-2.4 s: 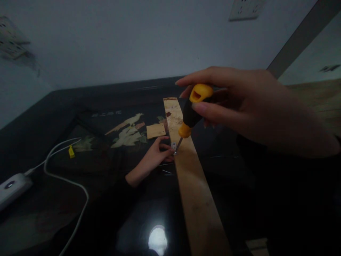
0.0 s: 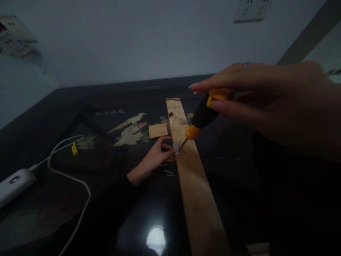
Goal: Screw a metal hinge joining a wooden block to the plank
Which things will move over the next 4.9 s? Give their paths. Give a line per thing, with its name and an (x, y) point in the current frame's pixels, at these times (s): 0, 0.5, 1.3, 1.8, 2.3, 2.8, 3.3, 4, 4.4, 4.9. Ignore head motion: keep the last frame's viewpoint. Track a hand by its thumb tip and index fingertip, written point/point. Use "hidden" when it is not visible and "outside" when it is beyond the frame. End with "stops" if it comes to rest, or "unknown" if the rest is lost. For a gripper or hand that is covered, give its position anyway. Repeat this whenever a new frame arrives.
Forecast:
right hand: (212, 105)/(191, 89) (210, 106)/(192, 93) (196, 110)/(191, 99) (212, 103)/(193, 100) (209, 104)/(190, 87) (203, 104)/(194, 93) (194, 109)/(192, 92) (205, 112)/(192, 86) (188, 105)/(196, 100) (197, 107)/(195, 101)

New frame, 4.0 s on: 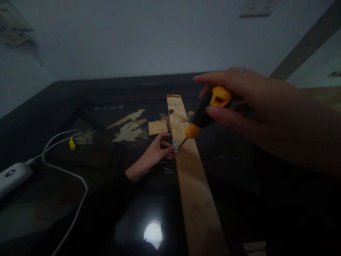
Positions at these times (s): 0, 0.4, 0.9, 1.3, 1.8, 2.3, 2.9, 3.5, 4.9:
yellow and black screwdriver: (201, 117) (200, 118) (200, 118) (201, 117) (200, 116) (203, 117) (201, 120) (196, 124) (198, 122)
right hand: (206, 112)/(193, 83) (189, 104)/(197, 99) (198, 106)/(196, 99) (210, 106)/(194, 86) (197, 102)/(197, 82) (194, 100)/(202, 97) (189, 101)/(204, 103) (189, 113)/(193, 108) (192, 108)/(198, 103)

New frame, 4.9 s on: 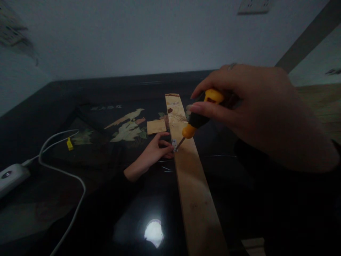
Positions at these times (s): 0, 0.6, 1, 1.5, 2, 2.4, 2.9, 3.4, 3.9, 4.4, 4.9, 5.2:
yellow and black screwdriver: (197, 119) (199, 120) (198, 121) (201, 109) (197, 111) (196, 112) (193, 117) (193, 113) (193, 109) (192, 109) (194, 111) (194, 112)
right hand: (190, 105)/(196, 100) (188, 104)/(199, 105) (195, 124)/(185, 106) (193, 106)/(196, 93) (194, 107)/(193, 99) (194, 109)/(191, 99) (193, 122)/(184, 109) (184, 109)/(189, 98) (183, 95)/(192, 88) (199, 95)/(185, 88) (187, 92)/(198, 93) (184, 93)/(200, 94)

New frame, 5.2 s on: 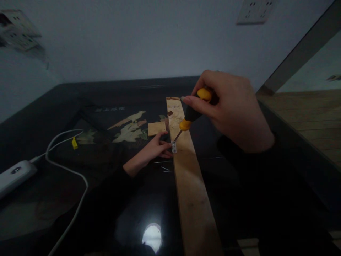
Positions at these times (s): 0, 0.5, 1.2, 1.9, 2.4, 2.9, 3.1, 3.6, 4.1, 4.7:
yellow and black screwdriver: (191, 114) (191, 116) (202, 100) (219, 130) (214, 138) (211, 139) stops
small wooden block: (157, 128) (157, 128) (157, 128) (157, 128) (157, 128) (157, 128) (157, 128) (158, 128) (160, 137) (162, 148)
left hand: (172, 144)/(169, 134) (174, 142)/(170, 133) (174, 142)/(170, 133) (172, 142)/(169, 134) (160, 150)/(164, 148) (161, 151)/(165, 150) (161, 150)/(165, 150) (162, 132)/(159, 121) (163, 142)/(160, 129) (166, 156)/(165, 140)
right hand: (181, 98)/(196, 99) (178, 98)/(193, 97) (198, 84)/(203, 84) (229, 134)/(227, 126) (216, 147)/(211, 139) (211, 149)/(207, 140) (208, 150)/(207, 139) (211, 148)/(212, 137) (215, 149)/(213, 140) (166, 152)/(166, 138)

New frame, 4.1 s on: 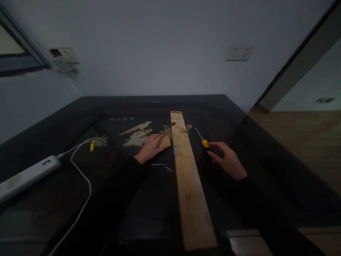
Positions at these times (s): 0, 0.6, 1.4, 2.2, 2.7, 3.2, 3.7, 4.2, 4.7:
small wooden block: (164, 142) (166, 151) (164, 151) (164, 150) (164, 149) (164, 152) stops
left hand: (167, 146)/(165, 136) (169, 157)/(169, 144) (168, 157)/(169, 144) (168, 155)/(168, 142) (167, 154)/(168, 141) (169, 159)/(170, 145) (169, 160)/(171, 144) (167, 158)/(171, 145) (165, 158)/(172, 145)
right hand: (209, 151)/(207, 145) (169, 153)/(170, 142) (168, 148)/(170, 143) (166, 149)/(169, 143) (167, 148)/(171, 145) (167, 143)/(171, 145) (170, 139)/(172, 140) (166, 164)/(166, 166) (165, 163)/(165, 166)

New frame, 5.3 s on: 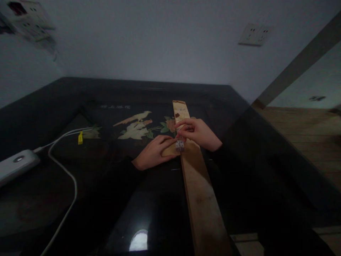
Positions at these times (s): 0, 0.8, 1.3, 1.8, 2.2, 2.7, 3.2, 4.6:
yellow and black screwdriver: (215, 141) (215, 141) (215, 141) (215, 141) (215, 141) (215, 141) hidden (241, 100)
small silver screw: (176, 134) (177, 140) stops
right hand: (178, 133)/(175, 130) (178, 138)/(177, 138) (177, 140)/(176, 139) (177, 139)/(177, 139) (177, 139)/(178, 138) (177, 139)/(178, 138) (183, 138)/(182, 134) (243, 104)/(255, 88)

